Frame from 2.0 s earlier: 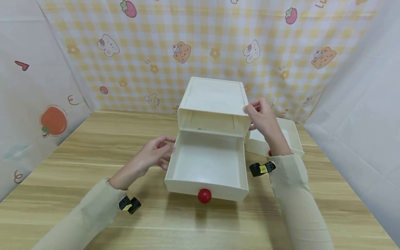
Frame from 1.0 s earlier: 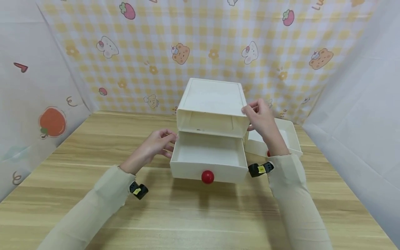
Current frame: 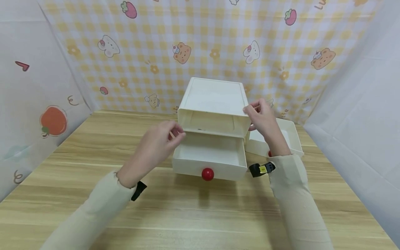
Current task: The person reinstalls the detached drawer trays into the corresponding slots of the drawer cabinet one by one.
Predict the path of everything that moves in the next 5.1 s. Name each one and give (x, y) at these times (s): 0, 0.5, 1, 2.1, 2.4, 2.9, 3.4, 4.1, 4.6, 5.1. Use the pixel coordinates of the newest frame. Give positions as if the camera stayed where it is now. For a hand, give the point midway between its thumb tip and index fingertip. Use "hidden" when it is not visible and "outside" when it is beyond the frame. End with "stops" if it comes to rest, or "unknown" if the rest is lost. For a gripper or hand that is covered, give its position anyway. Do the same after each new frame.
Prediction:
cream drawer tray with red knob: (209, 158) (209, 158) (212, 157) (213, 156) (213, 154) (214, 152) (213, 149) (213, 147) stops
left hand: (181, 135) (202, 156) (206, 164) (206, 162) (206, 158) (206, 151) (207, 144) (206, 146) stops

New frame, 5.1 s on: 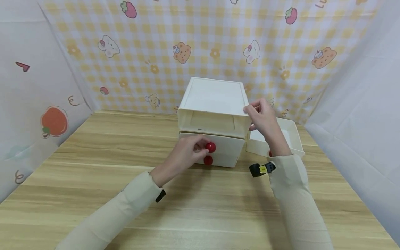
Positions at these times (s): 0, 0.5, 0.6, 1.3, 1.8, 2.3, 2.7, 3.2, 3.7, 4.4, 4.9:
left hand: (207, 148) (207, 146) (207, 146) (207, 140) (193, 98) (186, 93) (185, 92) (182, 93) (178, 95) stops
right hand: (245, 108) (245, 108) (245, 107) (245, 107) (245, 107) (245, 107) (244, 107) (242, 106) (238, 103) (238, 103) (270, 117)

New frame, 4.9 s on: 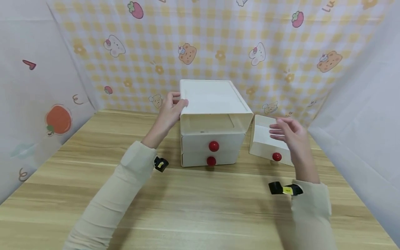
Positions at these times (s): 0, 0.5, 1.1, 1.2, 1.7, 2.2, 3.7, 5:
cream drawer tray with red knob: (276, 142) (276, 142) (276, 142) (276, 142) (279, 141) (277, 140) (286, 158) (279, 180)
right hand: (275, 120) (303, 131) (305, 144) (303, 145) (303, 148) (302, 147) (330, 162) (333, 180)

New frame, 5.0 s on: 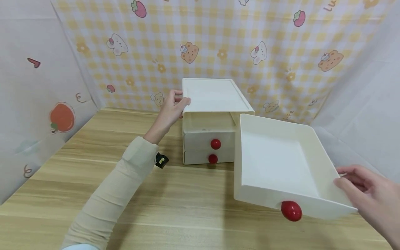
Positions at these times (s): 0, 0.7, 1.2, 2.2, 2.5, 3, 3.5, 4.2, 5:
cream plastic drawer cabinet: (214, 118) (214, 117) (213, 110) stops
cream drawer tray with red knob: (284, 168) (264, 163) (249, 160) (227, 157) (226, 155) (226, 151) (226, 147) (225, 144) (223, 137)
right hand: (333, 177) (311, 169) (296, 164) (271, 158) (269, 154) (268, 147) (266, 141) (262, 134) (257, 124)

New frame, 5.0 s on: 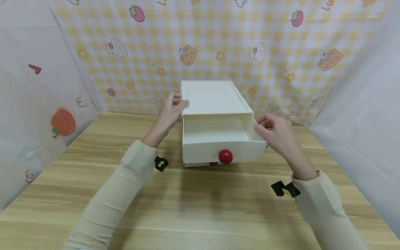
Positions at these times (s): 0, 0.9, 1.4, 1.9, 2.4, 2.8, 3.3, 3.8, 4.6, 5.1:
cream drawer tray with red knob: (222, 139) (222, 136) (221, 135) (221, 135) (221, 136) (220, 134) (219, 130) (218, 127) stops
right hand: (256, 125) (253, 119) (237, 127) (212, 140) (212, 138) (211, 134) (210, 126) (208, 120) (209, 115) (211, 114)

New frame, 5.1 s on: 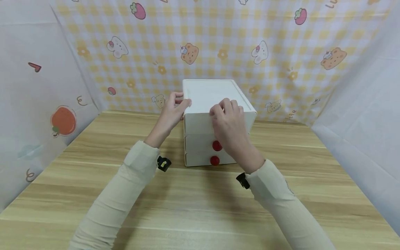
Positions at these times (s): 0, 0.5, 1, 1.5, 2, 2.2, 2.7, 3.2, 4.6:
cream drawer tray with red knob: (211, 144) (211, 144) (211, 144) (211, 144) (211, 144) (211, 144) (215, 142) (213, 138) (215, 130)
cream drawer tray with red knob: (220, 124) (220, 123) (220, 123) (220, 123) (220, 123) (220, 123) (218, 121) (217, 118) (218, 110)
left hand: (185, 95) (181, 102) (183, 116) (184, 120) (183, 123) (183, 125) (182, 122) (182, 118) (186, 111)
right hand: (213, 114) (242, 107) (243, 122) (247, 124) (248, 124) (248, 123) (246, 125) (245, 126) (245, 119)

